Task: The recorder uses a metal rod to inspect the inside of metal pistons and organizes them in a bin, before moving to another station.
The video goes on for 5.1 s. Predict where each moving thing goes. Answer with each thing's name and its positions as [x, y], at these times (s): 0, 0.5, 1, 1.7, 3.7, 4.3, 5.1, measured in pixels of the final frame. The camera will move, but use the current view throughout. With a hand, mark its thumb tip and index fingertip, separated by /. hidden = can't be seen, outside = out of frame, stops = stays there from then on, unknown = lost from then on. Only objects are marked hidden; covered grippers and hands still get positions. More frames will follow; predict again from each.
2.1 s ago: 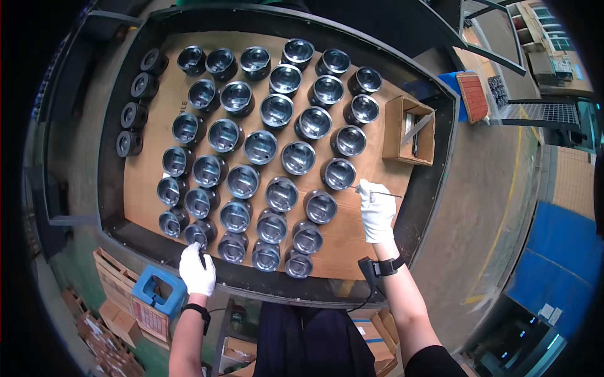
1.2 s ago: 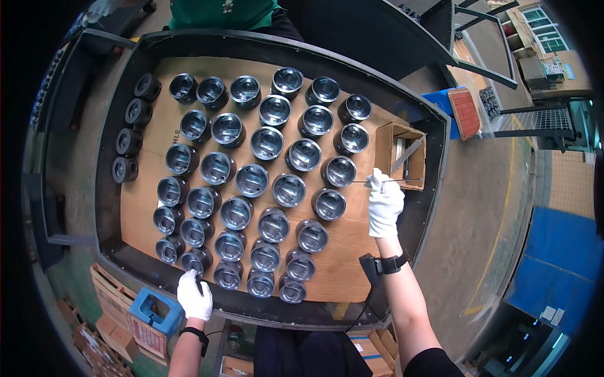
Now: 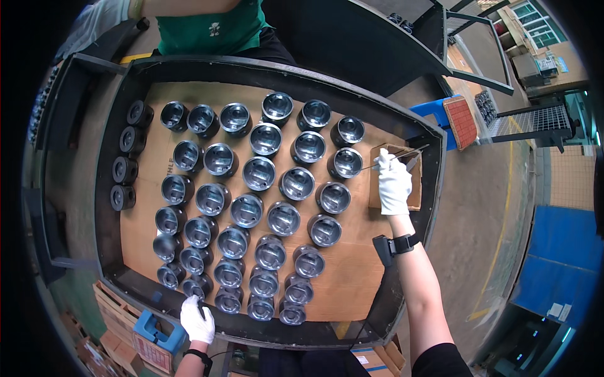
thin metal rod: [393, 158] [373, 139] [396, 122] [380, 107] [346, 96] [356, 139] [358, 180]
right hand: [380, 158]/[382, 157] [357, 140]/[360, 145] [384, 119]/[384, 121] [363, 106]/[365, 112] [336, 94]/[335, 93] [337, 143]/[339, 145] [338, 178]/[335, 176]

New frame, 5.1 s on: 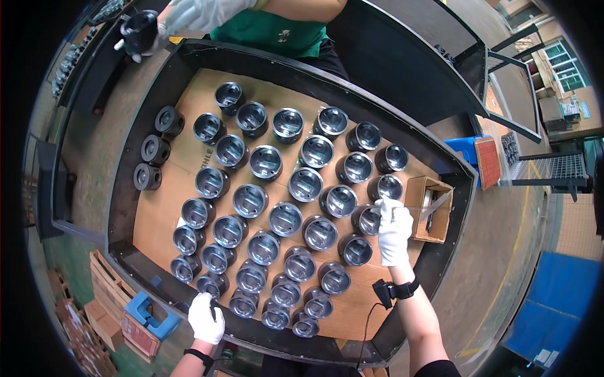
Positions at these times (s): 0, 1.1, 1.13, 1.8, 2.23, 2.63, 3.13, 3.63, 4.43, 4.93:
thin metal rod: [401, 207] [387, 180] [386, 179] [375, 251] [367, 230] [361, 263] [343, 283] [346, 275] [326, 322] [339, 331]
right hand: [382, 202]/[380, 201] [365, 185]/[366, 191] [363, 183]/[364, 190] [349, 247]/[348, 245] [346, 228]/[343, 223] [349, 259]/[346, 255] [323, 278]/[322, 276] [319, 269]/[317, 263] [301, 306]/[300, 304] [308, 317]/[305, 315]

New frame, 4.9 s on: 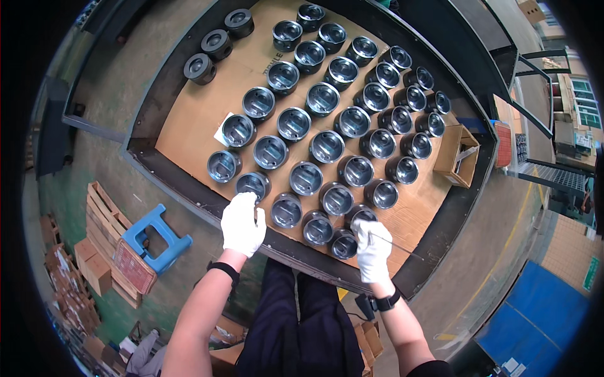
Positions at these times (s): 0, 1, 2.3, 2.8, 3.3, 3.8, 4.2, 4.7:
thin metal rod: [391, 243] [339, 274] [356, 265] [405, 284] [473, 313] [441, 292] [425, 283] [351, 264]
metal piston: [336, 199] [336, 199] [336, 199] [335, 198] [405, 276] [344, 203] [337, 196] [339, 199]
left hand: [259, 210]/[254, 196] [260, 209]/[254, 196] [313, 223]/[318, 207] [325, 220]/[332, 208] [392, 270]/[391, 271] [337, 227]/[348, 211] [330, 217]/[335, 205] [261, 209]/[257, 207]
right hand: [360, 227]/[357, 224] [328, 256]/[326, 255] [339, 247]/[337, 247] [396, 272]/[392, 268] [481, 313]/[468, 308] [437, 284]/[427, 273] [411, 269]/[407, 260] [332, 246]/[330, 243]

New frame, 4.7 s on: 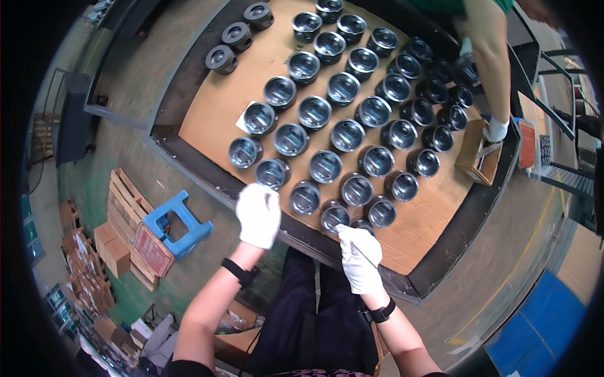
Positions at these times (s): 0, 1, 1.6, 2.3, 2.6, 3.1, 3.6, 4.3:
thin metal rod: [363, 254] [333, 228] [320, 221] [347, 204] [343, 202] [342, 201] [339, 204] [335, 195]
left hand: [278, 196]/[273, 193] [229, 160]/[224, 159] [230, 162]/[225, 160] stops
right hand: [346, 235]/[343, 232] [311, 206]/[309, 205] [309, 204]/[311, 206] [334, 190]/[332, 190] [331, 191]/[329, 188] [330, 190]/[328, 186] [328, 192]/[328, 190] [326, 190]/[326, 185]

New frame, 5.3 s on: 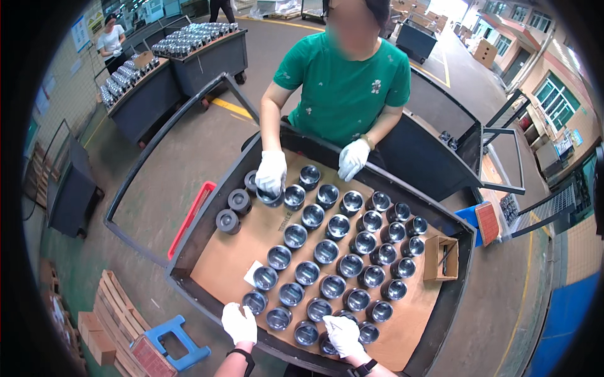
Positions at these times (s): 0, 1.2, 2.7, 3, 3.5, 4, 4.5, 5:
thin metal rod: [336, 325] [349, 325] [352, 291] [348, 293] [381, 276] [375, 266] [373, 265] [396, 256]
right hand: [326, 321]/[324, 321] [332, 317]/[331, 315] [339, 286]/[337, 282] [339, 287]/[337, 283] [367, 275]/[366, 272] [360, 262]/[359, 259] [362, 264]/[361, 258] [380, 255]/[379, 248]

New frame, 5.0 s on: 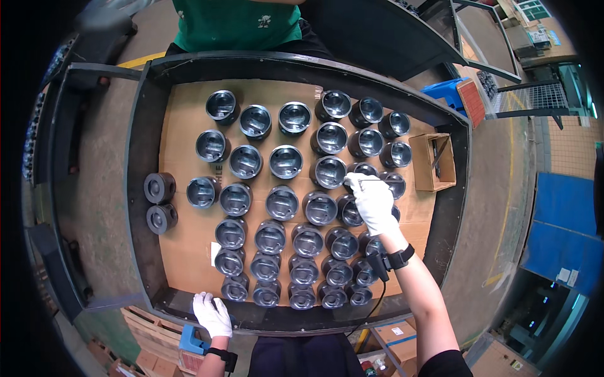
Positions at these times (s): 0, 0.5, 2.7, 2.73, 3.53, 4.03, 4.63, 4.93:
thin metal rod: [377, 181] [363, 167] [372, 77] [373, 75] [347, 105] [347, 101] [338, 87] [320, 85]
right hand: [355, 183]/[351, 174] [340, 165]/[336, 161] [349, 83]/[350, 87] [348, 83]/[349, 86] [315, 113]/[316, 114] [317, 110]/[320, 113] [306, 92]/[309, 95] [300, 92]/[305, 96]

